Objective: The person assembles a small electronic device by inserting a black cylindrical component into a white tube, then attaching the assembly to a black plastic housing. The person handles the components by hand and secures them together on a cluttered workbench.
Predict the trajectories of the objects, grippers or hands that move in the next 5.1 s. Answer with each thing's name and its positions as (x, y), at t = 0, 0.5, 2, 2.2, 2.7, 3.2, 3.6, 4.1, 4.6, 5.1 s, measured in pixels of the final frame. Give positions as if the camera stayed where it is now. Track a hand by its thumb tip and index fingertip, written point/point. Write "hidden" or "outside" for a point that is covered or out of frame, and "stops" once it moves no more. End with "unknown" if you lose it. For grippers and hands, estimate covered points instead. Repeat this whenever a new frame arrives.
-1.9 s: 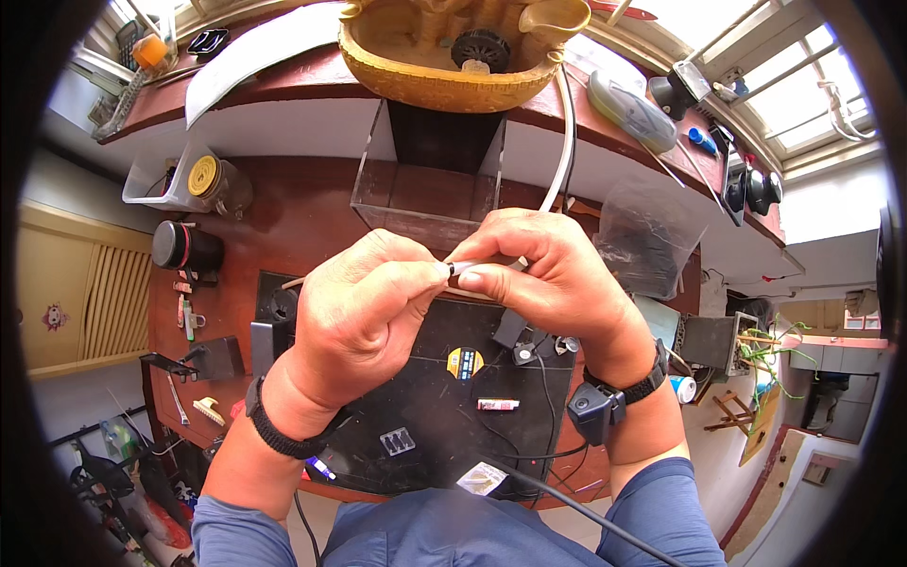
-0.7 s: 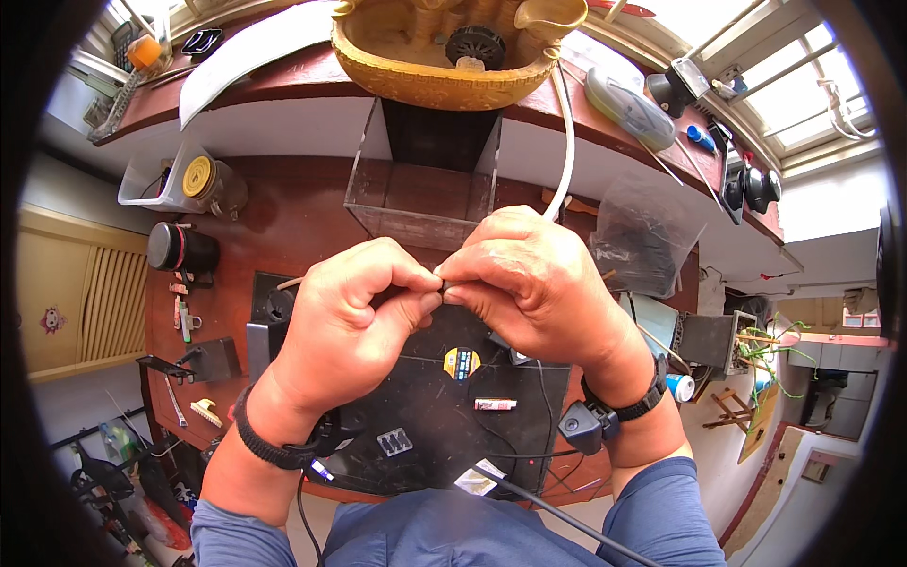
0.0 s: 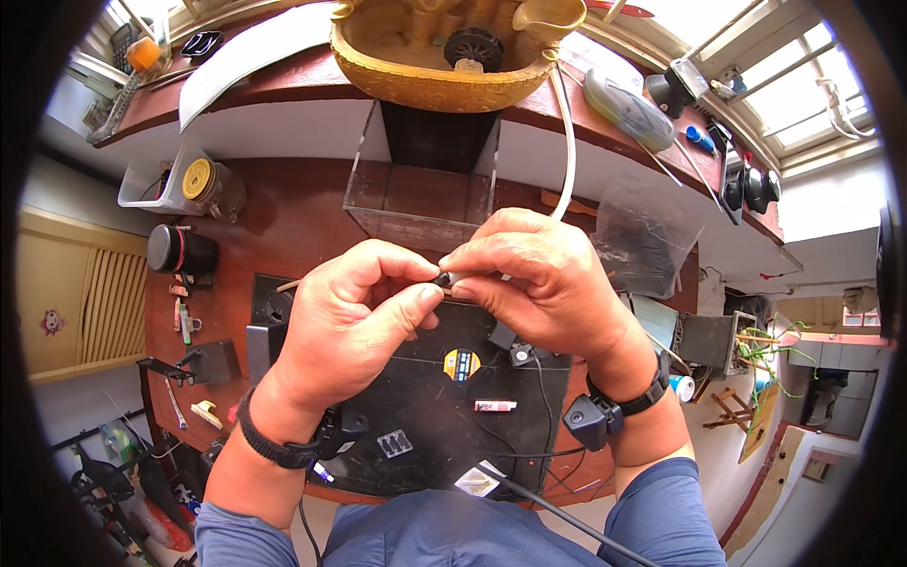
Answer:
white flexible tube: (570, 177) (568, 177) (567, 176) (572, 176) (574, 177) (575, 173) (577, 165) (574, 162) (568, 158) (567, 159)
small black cylindrical connector: (442, 279) (441, 289) (453, 268) (450, 264) (449, 264) (457, 269) (461, 267) (465, 265) (464, 270) (468, 273)
left hand: (433, 294)/(432, 274) (427, 283)/(432, 282) (446, 273)/(442, 265) (443, 274)/(434, 265) (439, 274)/(430, 267) (447, 280)/(438, 271) (451, 281)/(444, 272) (455, 281)/(450, 268) stops
right hand: (456, 291)/(452, 267) (452, 295)/(453, 274) (470, 282)/(463, 265) (467, 279)/(465, 260) (468, 281)/(461, 249) (476, 284)/(470, 256) (472, 281)/(470, 248) (480, 276)/(484, 250) (477, 284)/(482, 267) (479, 284)/(480, 264)

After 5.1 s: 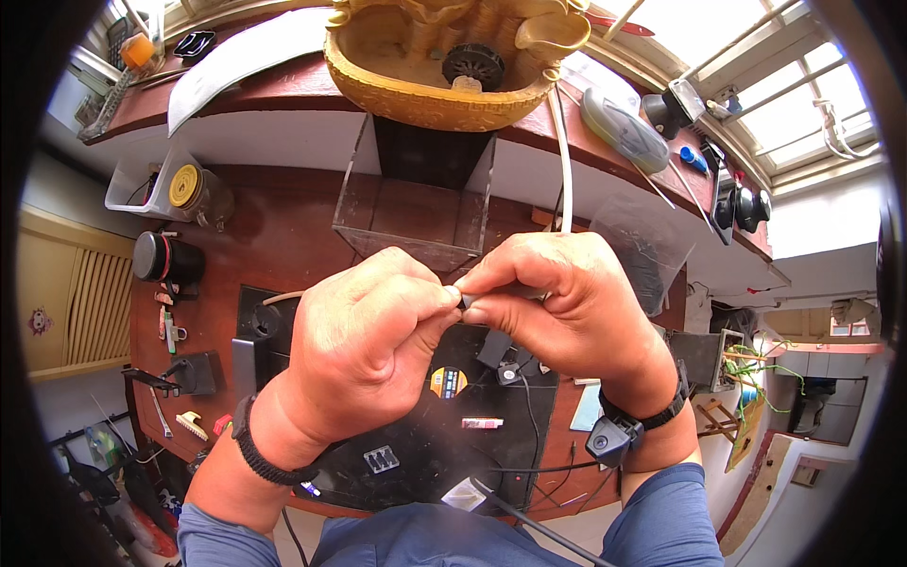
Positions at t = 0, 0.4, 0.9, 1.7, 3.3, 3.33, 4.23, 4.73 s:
small black cylindrical connector: (462, 302) (464, 300) (462, 298) (456, 306) (442, 304) (443, 298) (450, 311) (448, 303)
left hand: (451, 307)/(449, 300) (457, 309)/(450, 298) (452, 309)/(443, 297) (443, 306)/(453, 325) (437, 316)/(427, 318) (439, 313)/(427, 315) (446, 324)/(442, 321) (447, 316)/(446, 307)
right hand: (472, 313)/(474, 293) (476, 314)/(478, 291) (479, 310)/(482, 290) (473, 318)/(473, 288) (465, 324)/(451, 291) (466, 321)/(451, 287) (476, 317)/(469, 297) (473, 315)/(464, 293)

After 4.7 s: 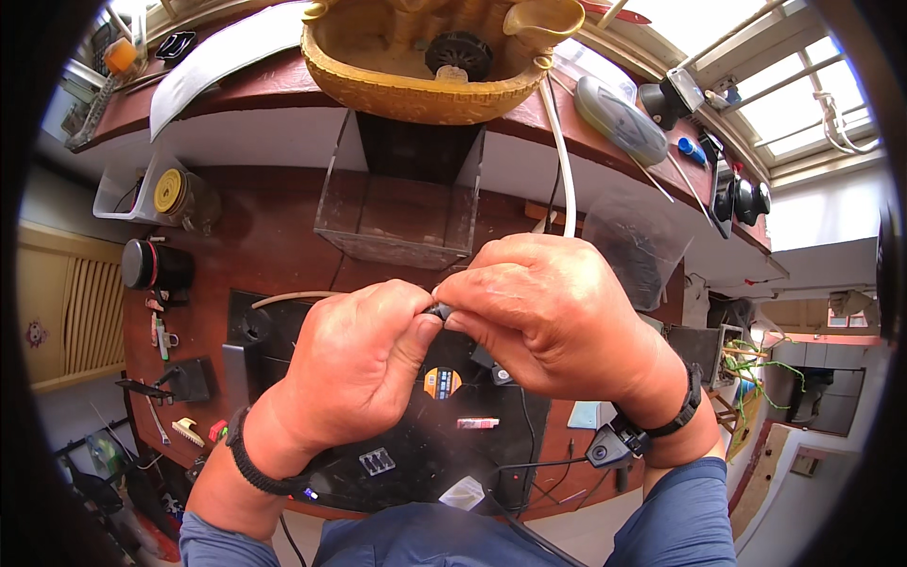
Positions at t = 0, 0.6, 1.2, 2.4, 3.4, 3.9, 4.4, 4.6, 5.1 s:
small black cylindrical connector: (435, 310) (429, 301) (431, 320) (439, 317) (435, 324) (436, 322) (426, 328) (428, 328) (434, 311)
left hand: (435, 323)/(433, 314) (419, 308)/(420, 320) (440, 332)/(423, 327) (431, 330)/(404, 328) (441, 330)/(431, 329) (442, 332)/(432, 328) (422, 336)/(417, 339) (426, 335)/(418, 339) (435, 324)/(426, 325)
right hand: (462, 323)/(451, 300) (454, 310)/(442, 281) (458, 333)/(448, 304) (467, 329)/(451, 299) (465, 330)/(456, 313) (467, 327)/(452, 309) (455, 340)/(443, 311) (456, 343)/(447, 316) (463, 333)/(449, 305)

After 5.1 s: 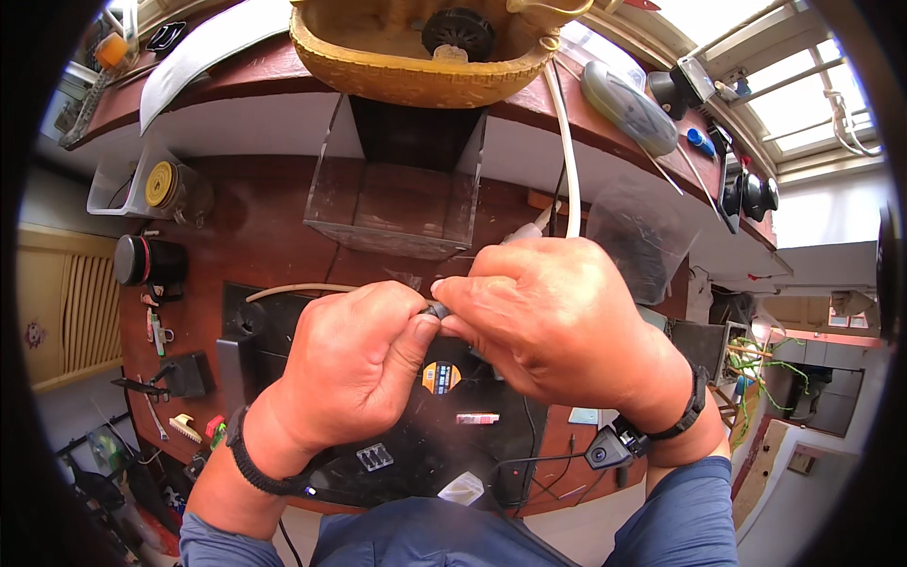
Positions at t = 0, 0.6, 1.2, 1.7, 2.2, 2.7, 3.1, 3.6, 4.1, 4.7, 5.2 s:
small black cylindrical connector: (431, 309) (431, 329) (438, 316) (444, 304) (441, 317) (442, 320) (439, 313) (435, 305) (445, 321) (438, 314) (434, 300)
left hand: (431, 323)/(422, 324) (424, 331)/(411, 353) (438, 331)/(441, 342) (422, 319)/(421, 319) (436, 326)/(427, 321) (428, 314)/(434, 343) (433, 316)/(439, 338) (426, 308)/(430, 320) (433, 315)/(437, 335) (431, 310)/(436, 335) (426, 307)/(424, 301)
right hand: (461, 332)/(447, 303) (462, 344)/(450, 313) (470, 342)/(451, 314) (469, 323)/(460, 285) (467, 331)/(464, 303) (463, 335)/(459, 304) (457, 331)/(447, 309) (464, 317)/(462, 290) (471, 329)/(463, 302) (454, 328)/(451, 308) (459, 317)/(458, 288)

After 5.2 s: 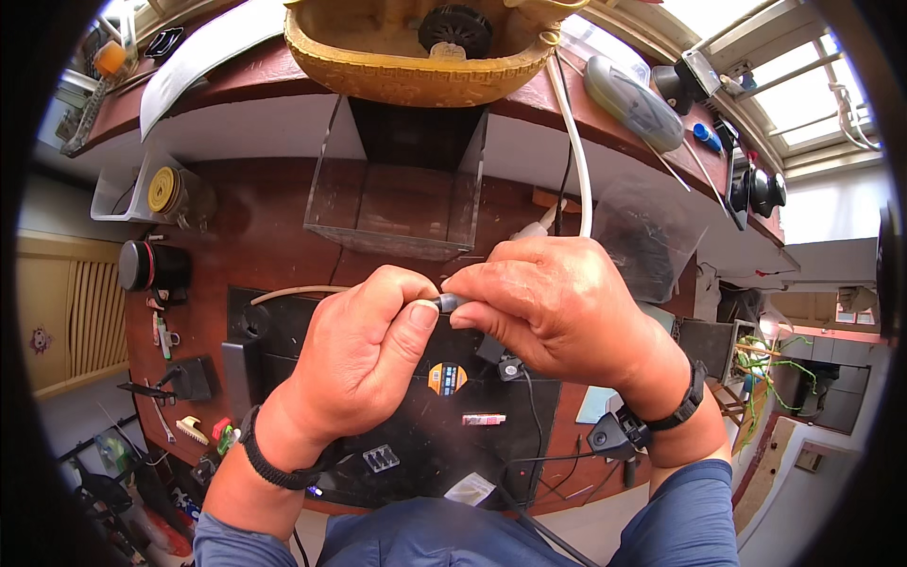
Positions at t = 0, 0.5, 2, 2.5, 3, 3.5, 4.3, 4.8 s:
white flexible tube: (584, 177) (586, 178) (550, 221) (543, 223) (500, 221) (502, 222) (520, 217) (538, 220)
small black cylindrical connector: (438, 303) (445, 311) (499, 390) (475, 390) (455, 371) (462, 370) (509, 385) (511, 385)
black cube-shaped pump housing with cord: (510, 369) (510, 369) (510, 369) (510, 369) (510, 362) (512, 359) (538, 374) (540, 364)
left hand: (430, 311)/(428, 304) (432, 312)/(439, 325) (480, 322)/(496, 305) (490, 350)/(494, 298) (465, 346)/(463, 316) (474, 346)/(466, 318) (516, 355)/(505, 326) (526, 373)/(521, 335)
right hand: (463, 321)/(462, 291) (472, 324)/(465, 297) (519, 382)/(510, 370) (544, 361)/(543, 336) (491, 369)/(509, 353) (500, 378)/(522, 352) (550, 390)/(538, 348) (574, 365)/(533, 349)

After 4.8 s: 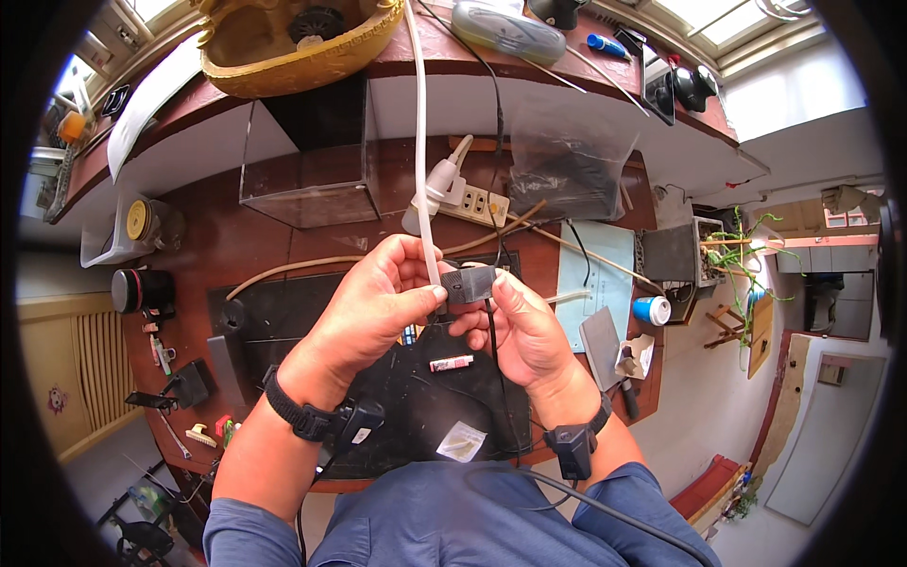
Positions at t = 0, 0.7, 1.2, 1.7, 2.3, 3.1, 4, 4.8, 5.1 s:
white flexible tube: (421, 149) (388, 144) (349, 135) (331, 131) (319, 130) (316, 130) (320, 132) (330, 136) (331, 135)
small black cylindrical connector: (432, 302) (431, 299) (461, 242) (451, 226) (443, 212) (441, 208) hidden hidden hidden
black cube-shaped pump housing with cord: (469, 285) (460, 275) (478, 229) (466, 225) (464, 213) (461, 208) (446, 208) (422, 227) (403, 233)
left hand: (444, 288)/(438, 257) (422, 277)/(411, 246) (434, 240)/(407, 210) (423, 228)/(391, 198) (417, 211)/(379, 190) (420, 206)/(391, 181) (394, 214)/(399, 203) (379, 228)/(402, 199) (363, 223)/(397, 200)
right hand: (500, 277)/(463, 274) (477, 282)/(452, 252) (499, 230)/(472, 218) (479, 237)/(455, 200) (466, 231)/(460, 187) (451, 232)/(454, 184) (433, 243)/(452, 178) (408, 269)/(436, 185) (399, 285)/(426, 186)

